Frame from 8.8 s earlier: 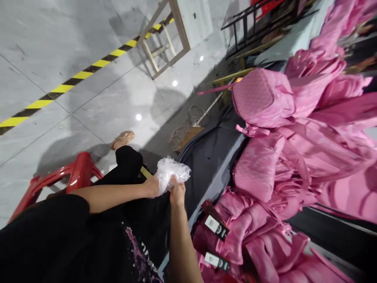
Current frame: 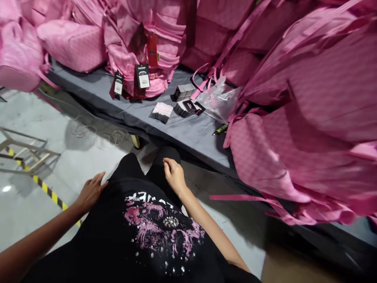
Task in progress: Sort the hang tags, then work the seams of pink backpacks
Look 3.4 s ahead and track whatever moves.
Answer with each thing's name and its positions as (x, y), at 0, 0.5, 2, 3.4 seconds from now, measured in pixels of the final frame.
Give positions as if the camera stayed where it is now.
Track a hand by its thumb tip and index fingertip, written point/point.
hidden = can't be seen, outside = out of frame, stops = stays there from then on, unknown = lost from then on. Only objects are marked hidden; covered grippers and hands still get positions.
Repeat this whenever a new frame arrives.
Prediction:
white tissue: hidden (79, 145) (139, 158) (138, 157)
left hand: (103, 185)/(110, 183) (68, 162)/(63, 166) (141, 152)/(144, 147) (121, 141)/(140, 143)
right hand: (167, 164)/(162, 161) (161, 165)/(156, 162) (140, 161)/(142, 159) (156, 153)/(155, 156)

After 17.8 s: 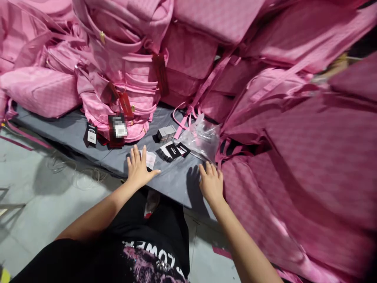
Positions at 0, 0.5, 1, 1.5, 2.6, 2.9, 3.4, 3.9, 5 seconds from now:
stack of black and white hang tags: (149, 160) (147, 163) (148, 163) (147, 161) (149, 148) (145, 153) (140, 151) stops
fanned stack of black hang tags: (173, 151) (173, 151) (173, 151) (173, 151) (173, 151) (173, 151) (178, 151) (176, 153) (175, 158)
left hand: (159, 169)/(144, 146) (147, 171)/(143, 151) (148, 172)/(145, 151) (150, 173)/(148, 150) (153, 154)/(149, 137) (150, 162)/(149, 141) (171, 162)/(170, 140) (173, 161)/(168, 141) (171, 166)/(171, 149)
right hand: (203, 175)/(197, 166) (151, 170)/(148, 171) (153, 169)/(153, 170) (151, 170)/(151, 172) (139, 197)/(137, 201) (174, 173)/(173, 170) (183, 159)/(181, 153) (178, 164)/(177, 163) (182, 164)/(180, 164)

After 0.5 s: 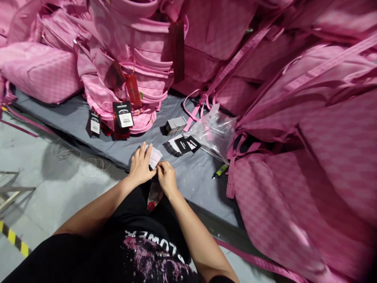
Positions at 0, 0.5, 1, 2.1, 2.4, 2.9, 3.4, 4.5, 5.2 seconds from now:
stack of black and white hang tags: (154, 158) (155, 158) (154, 156) (157, 143) (152, 148) (147, 145) stops
fanned stack of black hang tags: (181, 145) (181, 145) (181, 145) (181, 145) (181, 145) (187, 146) (185, 148) (183, 153) (180, 153)
left hand: (153, 167)/(150, 145) (154, 167)/(152, 145) (157, 169)/(155, 144) (160, 148)/(157, 130) (157, 156)/(156, 134) (180, 158)/(179, 133) (182, 156)/(177, 134) (179, 162)/(180, 144) (178, 162)/(177, 141)
right hand: (158, 165)/(155, 167) (160, 164)/(160, 166) (158, 166)/(158, 167) (145, 194)/(143, 197) (183, 170)/(181, 166) (193, 155)/(190, 148) (187, 160)/(186, 158) (191, 160)/(188, 160) (185, 149)/(184, 150)

